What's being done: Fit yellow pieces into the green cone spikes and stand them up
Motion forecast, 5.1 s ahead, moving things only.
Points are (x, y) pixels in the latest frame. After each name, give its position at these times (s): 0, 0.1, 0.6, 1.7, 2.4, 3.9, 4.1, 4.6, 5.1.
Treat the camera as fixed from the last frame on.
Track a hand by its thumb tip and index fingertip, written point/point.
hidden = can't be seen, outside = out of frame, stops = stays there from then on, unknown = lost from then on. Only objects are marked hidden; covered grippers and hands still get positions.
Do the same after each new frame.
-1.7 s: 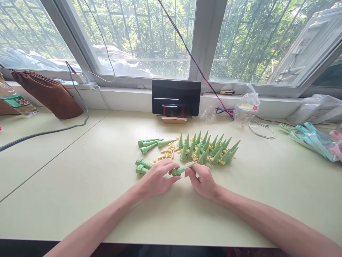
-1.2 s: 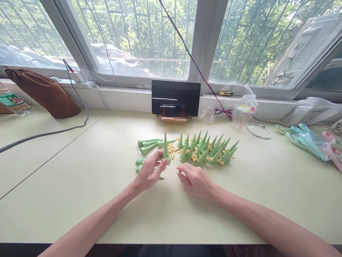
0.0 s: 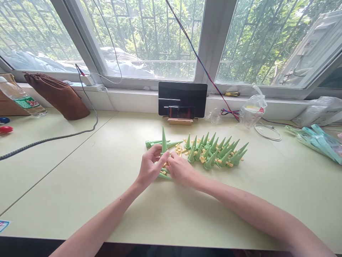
green cone spike: (164, 143) (164, 144) (169, 149) (184, 160) (184, 161) (186, 160) (185, 159) (186, 163) (184, 165)
yellow plastic valve stem: hidden hidden (177, 170) (193, 167) (191, 167) (191, 165) (191, 164) (191, 167) (191, 168)
left hand: (170, 153)/(168, 153) (170, 153)/(168, 153) (174, 160)/(173, 159) (191, 171)/(187, 169) (191, 172)/(188, 170) (189, 170)/(190, 165) (188, 168)/(190, 164) (189, 170)/(190, 168) (189, 170)/(190, 171)
right hand: (168, 167)/(167, 165) (168, 166)/(166, 164) (180, 171)/(182, 175) (197, 170)/(193, 170) (196, 169)/(192, 169) (195, 166)/(194, 169) (194, 167)/(190, 166) (194, 168)/(195, 177) (195, 168)/(200, 179)

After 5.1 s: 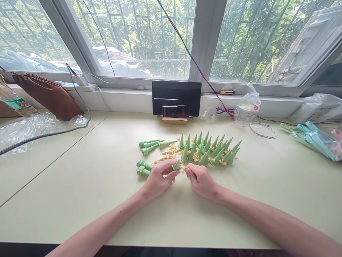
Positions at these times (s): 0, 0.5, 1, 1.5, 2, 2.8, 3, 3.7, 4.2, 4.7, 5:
green cone spike: (176, 166) (177, 161) (180, 165) (180, 172) (179, 162) (179, 160) (179, 161) (181, 164) (181, 167) (176, 164) (179, 164)
left hand: (180, 170)/(182, 171) (182, 171)/(180, 169) (182, 175)/(181, 171) (181, 176)/(187, 171) (181, 171)/(181, 167) (179, 167)/(181, 163) (179, 169)/(181, 164) (180, 170)/(183, 164) (182, 171)/(186, 168) (179, 164)/(177, 173) (180, 167)/(178, 174)
right hand: (187, 168)/(193, 179) (185, 168)/(185, 169) (186, 167)/(192, 177) (187, 167)/(193, 177) (186, 167)/(188, 174) (186, 167)/(186, 170) (186, 167)/(187, 172) (187, 168)/(190, 178) (188, 168)/(191, 179) (184, 172)/(184, 173) (184, 174)/(188, 181)

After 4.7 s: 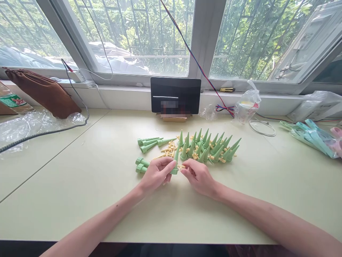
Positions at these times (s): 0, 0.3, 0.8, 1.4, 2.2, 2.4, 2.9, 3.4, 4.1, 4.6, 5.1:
green cone spike: (175, 161) (177, 162) (180, 165) (182, 171) (176, 159) (177, 158) (178, 160) (179, 161) (181, 170) (179, 158) (179, 160)
left hand: (178, 162)/(176, 170) (179, 165)/(177, 172) (180, 170)/(183, 172) (179, 173)/(186, 171) (177, 161)/(178, 167) (178, 163)/(181, 165) (181, 169)/(184, 166) (180, 171)/(183, 164) (175, 169)/(186, 165) (179, 164)/(179, 165) (179, 165)/(178, 166)
right hand: (183, 169)/(183, 171) (183, 172)/(187, 178) (186, 170)/(192, 180) (187, 168)/(191, 179) (184, 167)/(180, 163) (185, 166)/(181, 165) (185, 166)/(185, 174) (186, 167)/(188, 176) (187, 166)/(188, 176) (182, 169)/(181, 164) (184, 171)/(183, 173)

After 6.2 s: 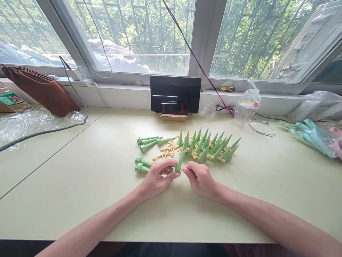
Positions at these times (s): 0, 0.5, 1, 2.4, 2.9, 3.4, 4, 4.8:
left hand: (180, 173)/(180, 168) (181, 172)/(183, 169) (179, 172)/(187, 166) (181, 175)/(189, 171) (181, 177)/(186, 174) (181, 176)/(185, 175) (180, 171)/(182, 168) (176, 169)/(176, 169)
right hand: (186, 169)/(190, 178) (185, 168)/(189, 176) (180, 175)/(186, 180) (180, 177)/(188, 185) (184, 177)/(189, 187) (184, 178)/(189, 188) (183, 171)/(182, 172) (184, 167)/(180, 165)

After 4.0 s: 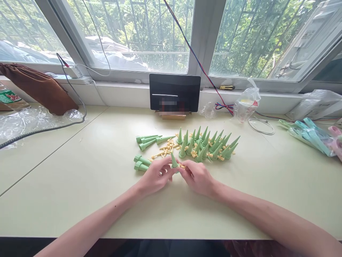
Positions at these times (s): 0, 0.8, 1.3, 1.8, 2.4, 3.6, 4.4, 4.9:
small yellow plastic cap: hidden hidden hidden hidden (161, 160) (180, 171) (186, 161) (186, 160)
left hand: (179, 169)/(181, 166) (175, 167)/(175, 168) (163, 152)/(164, 152) (164, 160)/(164, 160) (163, 161)/(163, 165) (177, 177)/(183, 174) (169, 163)/(170, 160) (175, 166)/(175, 161)
right hand: (181, 169)/(180, 170) (183, 166)/(179, 163) (184, 165)/(182, 164) (183, 166)/(189, 175) (182, 167)/(192, 176) (182, 172)/(177, 173) (188, 163)/(185, 163) (188, 161)/(185, 162)

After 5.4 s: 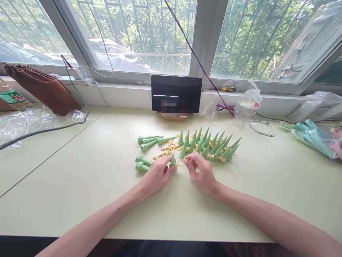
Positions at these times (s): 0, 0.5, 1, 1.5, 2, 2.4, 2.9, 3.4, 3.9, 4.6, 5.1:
small yellow plastic cap: (185, 160) (183, 161) (182, 161) (182, 162) (181, 164) (181, 165) stops
right hand: (187, 162)/(185, 162) (186, 162)/(185, 164) (185, 163)/(184, 165) (184, 164)/(182, 164) (183, 166)/(181, 166) (182, 166)/(180, 168) (182, 166)/(182, 171) (180, 168)/(181, 172) (180, 167)/(186, 177) (180, 168)/(180, 172) (180, 168)/(180, 171)

